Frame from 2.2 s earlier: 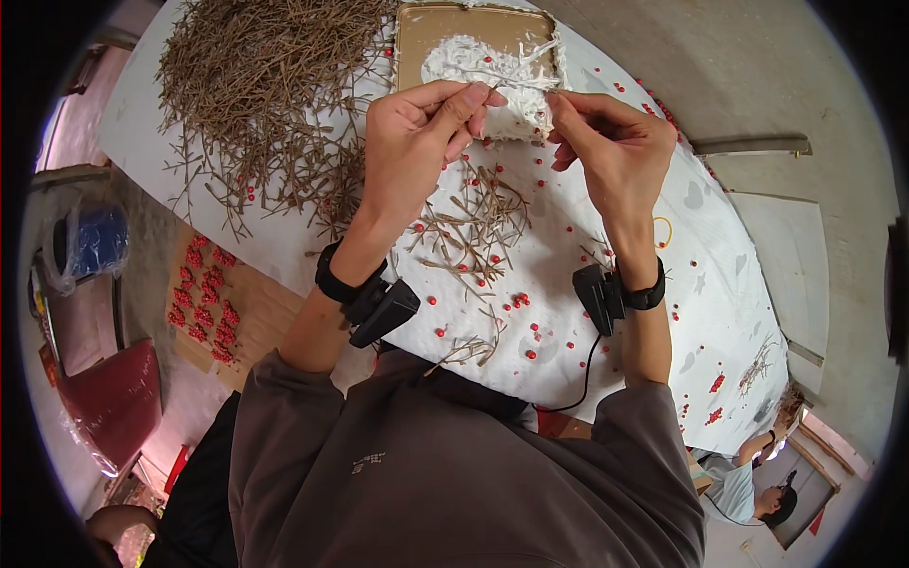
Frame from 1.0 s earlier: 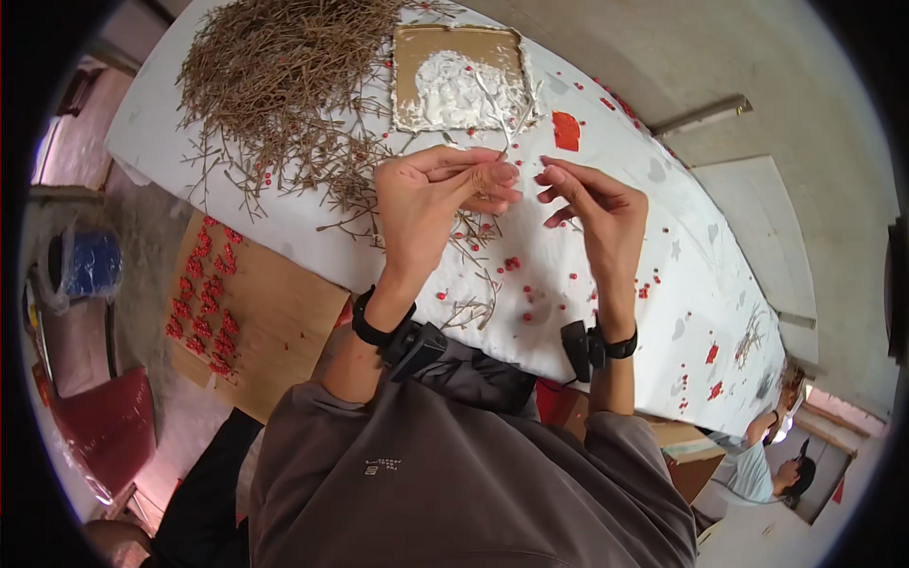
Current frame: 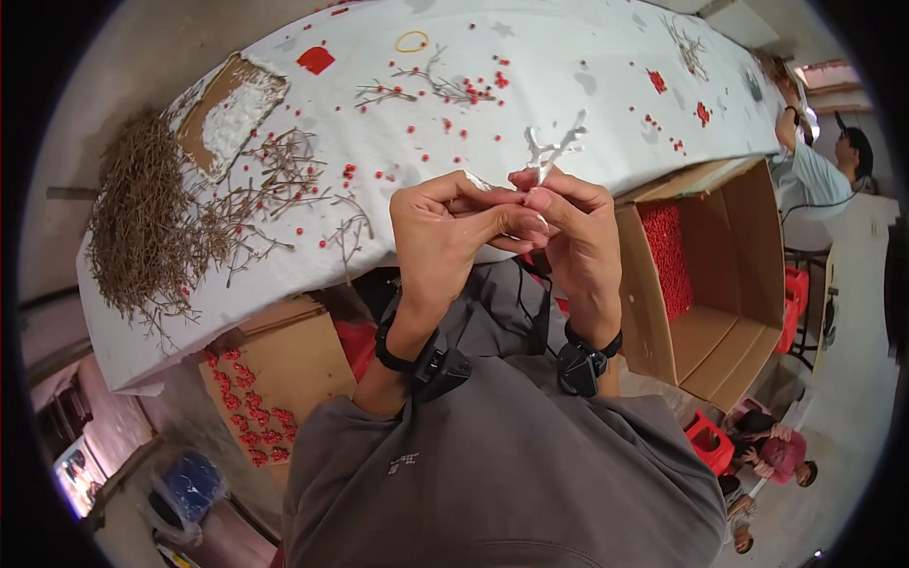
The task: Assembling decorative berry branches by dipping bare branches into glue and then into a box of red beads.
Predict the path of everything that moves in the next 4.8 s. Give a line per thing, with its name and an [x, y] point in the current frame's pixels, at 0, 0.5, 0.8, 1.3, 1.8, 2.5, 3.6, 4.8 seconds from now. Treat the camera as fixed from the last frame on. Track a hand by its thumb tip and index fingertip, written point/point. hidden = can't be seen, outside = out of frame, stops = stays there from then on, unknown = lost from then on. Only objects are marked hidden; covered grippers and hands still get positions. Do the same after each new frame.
small forked branch: [545, 156] [627, 176] [634, 163] [673, 256] [686, 272] [678, 237] [668, 241] [669, 241]
left hand: [517, 194]/[510, 197] [616, 208]/[614, 207] [636, 207]/[632, 202] [654, 261]/[648, 247] [667, 266]/[661, 256] [660, 243]/[656, 238] [654, 241]/[652, 240] [654, 237]/[655, 239]
right hand: [532, 194]/[519, 177] [643, 199]/[624, 195] [688, 249]/[673, 242] [692, 291]/[709, 274] [634, 269]/[654, 247] [642, 276]/[635, 263] [636, 281]/[639, 256] [670, 283]/[669, 264]

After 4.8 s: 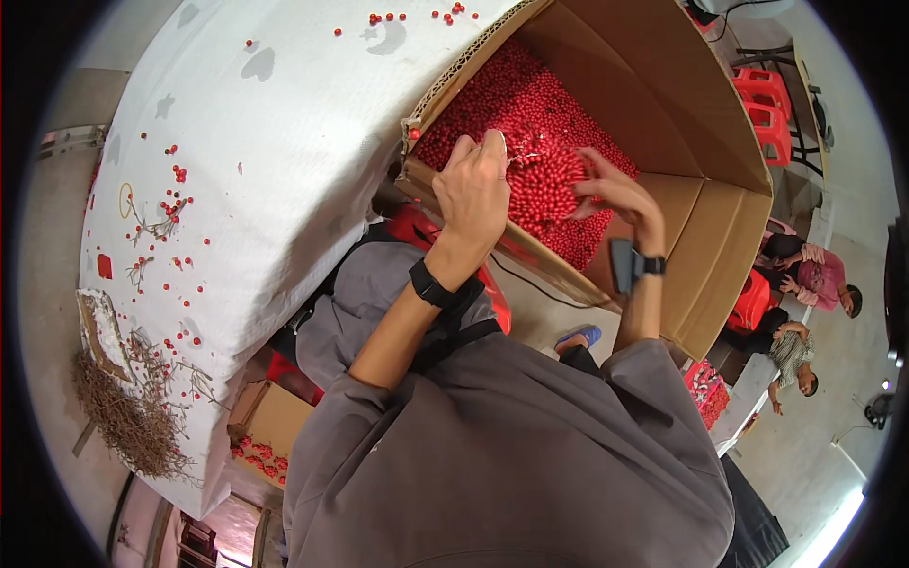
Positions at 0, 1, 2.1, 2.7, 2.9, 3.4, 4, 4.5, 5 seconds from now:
small forked branch: [524, 148] [531, 144] [528, 143] [532, 152] [534, 155] [530, 139] [547, 149] [530, 143] [525, 150]
small white bowl: [568, 186] [552, 175] [556, 167] [583, 132] [589, 144] [567, 167] [588, 162] [580, 157] [607, 140]
left hand: [499, 155]/[497, 159] [494, 157]/[497, 154] [497, 153]/[498, 154] [492, 164]/[499, 156] [507, 158]/[501, 160] [504, 157]/[497, 158] [521, 158]/[506, 161] [506, 158]/[502, 159] [503, 159]/[500, 163]
right hand: [574, 187]/[571, 153] [559, 182]/[554, 148] [566, 177]/[555, 147] [599, 145]/[635, 102] [597, 150]/[620, 121] [586, 159]/[580, 140] [589, 160]/[607, 145] [601, 155]/[599, 142] [617, 144]/[638, 130]

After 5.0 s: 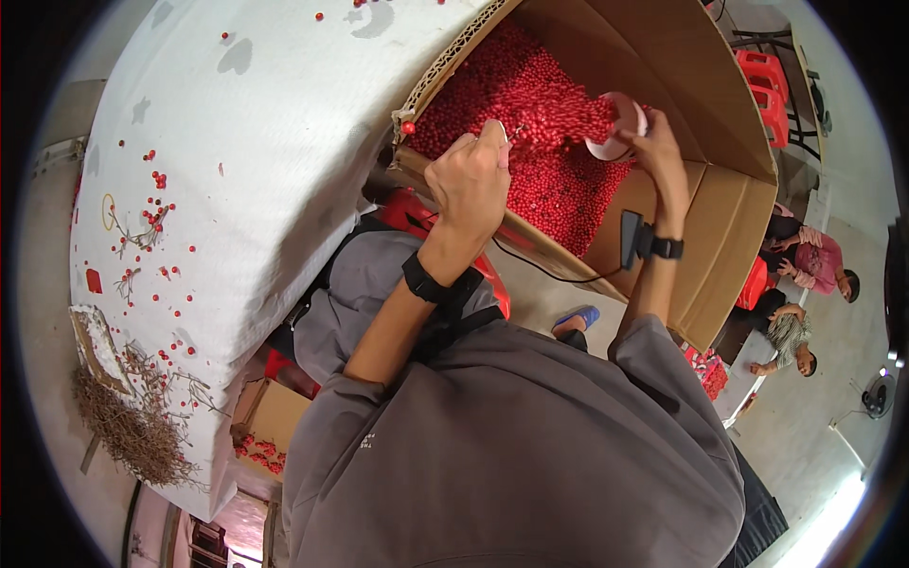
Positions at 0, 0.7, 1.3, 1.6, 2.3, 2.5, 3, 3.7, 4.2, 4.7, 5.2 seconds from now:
small forked branch: [523, 135] [524, 137] [536, 141] [529, 130] [541, 138] [532, 140] [530, 139] [527, 137] [530, 136] [532, 136] [523, 126]
small white bowl: [614, 126] [599, 140] [562, 152] [589, 144] [579, 155] [559, 163] [600, 140] [586, 135] [594, 107] [562, 148] [603, 104]
right hand: [617, 126]/[638, 112] [600, 132]/[615, 99] [562, 154]/[567, 127] [589, 148]/[595, 118] [585, 152]/[600, 131] [559, 170]/[552, 146] [611, 126]/[643, 113] [599, 144]/[590, 107] [604, 117]/[628, 73] [567, 148]/[558, 122] [608, 100]/[653, 88]

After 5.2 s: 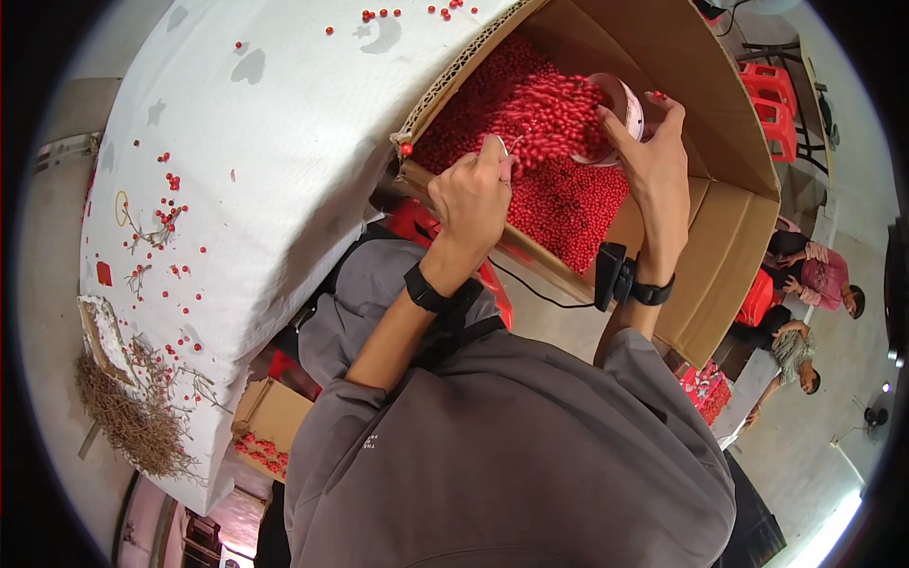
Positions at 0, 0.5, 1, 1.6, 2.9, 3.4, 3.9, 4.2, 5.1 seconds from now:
small forked branch: [525, 142] [537, 140] [535, 139] [533, 137] [531, 154] [527, 148] [507, 125] [529, 152] [544, 139]
small white bowl: [605, 121] [563, 167] [593, 145] [565, 170] [570, 172] [606, 139] [558, 165] [594, 138] [567, 176]
right hand: [610, 117]/[656, 104] [563, 169]/[565, 146] [615, 118]/[643, 125] [566, 169]/[575, 146] [573, 176]/[563, 150] [612, 128]/[645, 114] [558, 165]/[557, 141] [608, 133]/[626, 114] [574, 172]/[568, 150]

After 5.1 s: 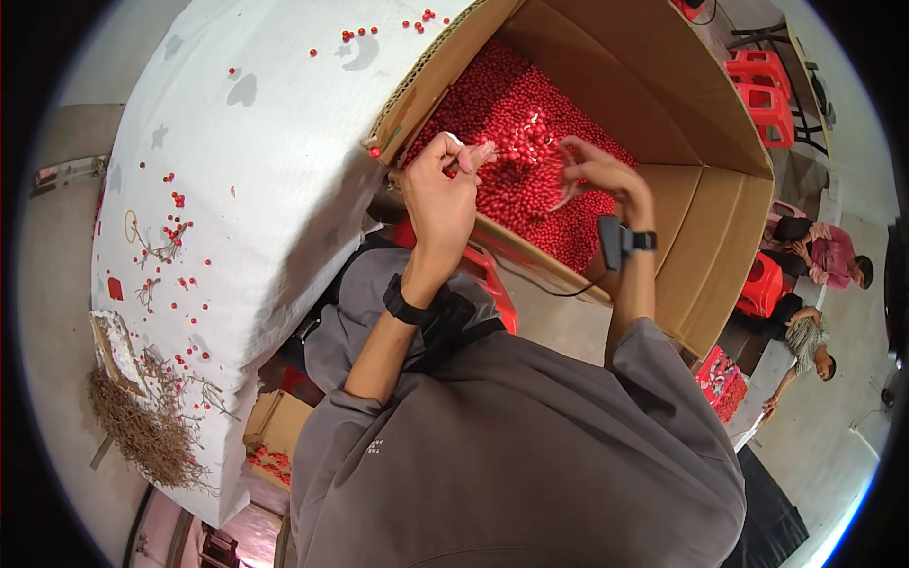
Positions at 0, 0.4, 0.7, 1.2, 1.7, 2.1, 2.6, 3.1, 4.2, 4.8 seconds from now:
small forked branch: [523, 138] [517, 138] [515, 134] [504, 136] [508, 146] [518, 147] [536, 134] [559, 162] [269, 477] [307, 453]
small white bowl: [555, 175] [595, 150] [606, 135] [553, 167] [580, 119] [579, 147] [555, 169] hidden hidden hidden
left hand: [483, 146]/[461, 173] [478, 151]/[466, 168] [485, 144]/[462, 169] [477, 147]/[457, 166] [486, 151]/[457, 167] [493, 155]/[460, 167] [505, 139]/[485, 149] [500, 171]/[463, 180] [289, 481]/[308, 487] [317, 450]/[330, 449]
right hand: [562, 170]/[556, 149] [611, 119]/[627, 117] [613, 120]/[644, 115] [556, 175]/[546, 148] [585, 134]/[611, 72] [588, 151]/[606, 117] [575, 171]/[584, 136] [558, 183]/[572, 154] [283, 385]/[288, 374] [269, 401]/[274, 393]

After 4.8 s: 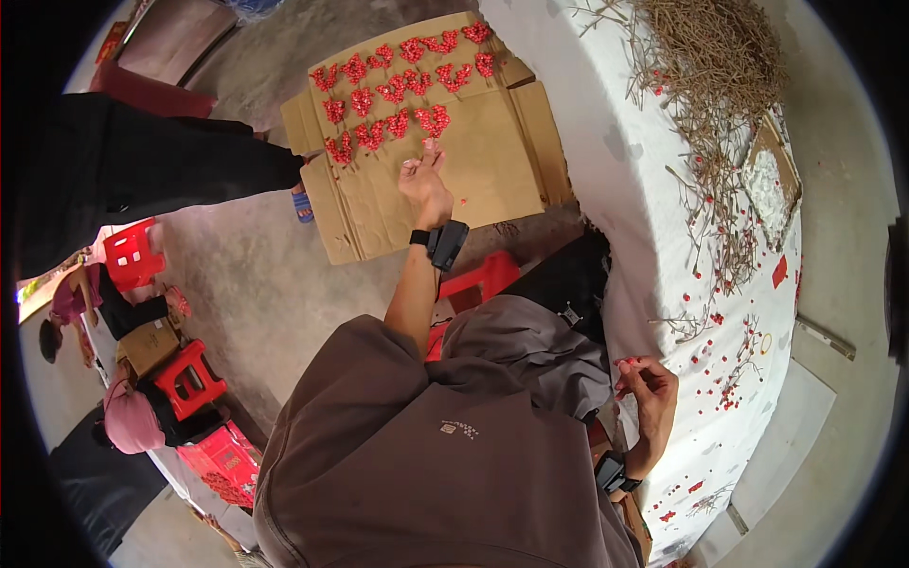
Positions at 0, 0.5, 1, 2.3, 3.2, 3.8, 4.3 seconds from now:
left hand: [428, 142]/[418, 161] [426, 138]/[417, 154] [424, 137]/[415, 154] [680, 321]/[668, 334] [742, 346]/[732, 345] [721, 420]/[753, 377] [697, 446]/[743, 384]
right hand: [625, 363]/[622, 366] [623, 358]/[619, 360] [615, 358]/[612, 360] [687, 371]/[665, 385] [736, 355]/[750, 344] [721, 360]/[769, 351] [739, 353]/[765, 361]

